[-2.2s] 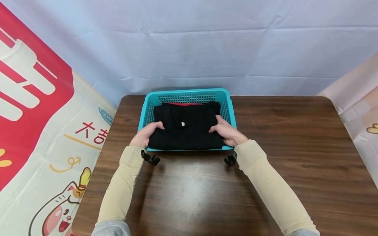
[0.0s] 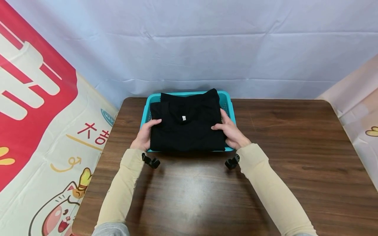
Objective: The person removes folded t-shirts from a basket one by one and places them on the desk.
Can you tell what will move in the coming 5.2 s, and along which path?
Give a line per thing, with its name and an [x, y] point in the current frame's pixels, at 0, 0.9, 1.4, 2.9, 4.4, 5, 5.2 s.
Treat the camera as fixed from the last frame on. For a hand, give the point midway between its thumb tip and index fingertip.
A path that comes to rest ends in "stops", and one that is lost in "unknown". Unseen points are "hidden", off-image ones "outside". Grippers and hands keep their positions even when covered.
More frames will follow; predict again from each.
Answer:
plain black folded t-shirt: [187, 123] [191, 121] [203, 118] [249, 120] [278, 127] stops
left hand: [167, 119] [171, 118] [180, 117] [222, 113] [247, 118] [251, 121] [251, 121]
right hand: [220, 116] [224, 114] [236, 113] [282, 117] [312, 125] stops

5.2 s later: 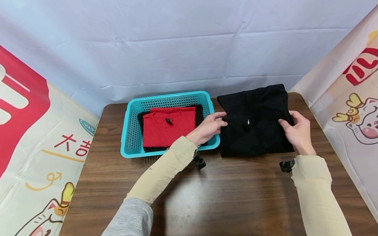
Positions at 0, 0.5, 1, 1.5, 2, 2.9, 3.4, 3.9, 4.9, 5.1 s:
plain black folded t-shirt: [255, 122] [253, 122] [252, 125] [252, 126] [250, 127] [253, 128] stops
left hand: [231, 118] [230, 118] [214, 118] [183, 125] [165, 125] [158, 125] [156, 124] stops
right hand: [284, 117] [279, 118] [277, 115] [281, 110] [269, 107] [214, 114] [196, 120] [197, 121] [196, 125] [195, 126]

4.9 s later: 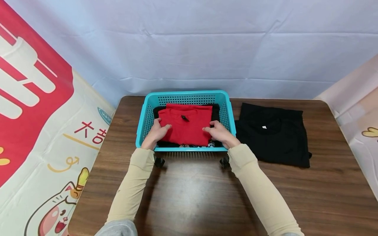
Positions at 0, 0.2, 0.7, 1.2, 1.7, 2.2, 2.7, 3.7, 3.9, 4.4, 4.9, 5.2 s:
left hand: [169, 121] [170, 121] [173, 121] [177, 124] [178, 125] [180, 124] [178, 121] [177, 115] [176, 113] [174, 112] [171, 112] [171, 114]
right hand: [212, 125] [210, 126] [208, 127] [209, 125] [210, 125] [208, 124] [209, 123] [213, 116] [213, 116] [214, 115] stops

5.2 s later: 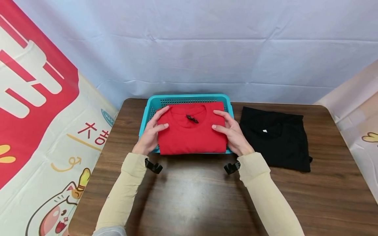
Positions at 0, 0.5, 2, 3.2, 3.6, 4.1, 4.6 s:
red folded t-shirt: [192, 128] [194, 136] [197, 170] [192, 186] [192, 187] stops
left hand: [173, 116] [173, 121] [178, 156] [176, 173] [176, 174] [177, 173] [177, 170]
right hand: [218, 117] [220, 123] [224, 149] [219, 173] [218, 174] [216, 174] [215, 172]

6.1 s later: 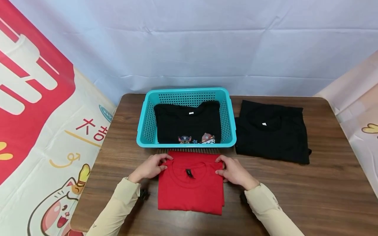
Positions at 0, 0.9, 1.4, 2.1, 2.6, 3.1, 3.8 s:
left hand: [174, 164] [167, 162] [169, 152] [169, 127] [171, 127] [171, 126] [173, 129]
right hand: [220, 167] [226, 165] [223, 144] [213, 127] [213, 125] stops

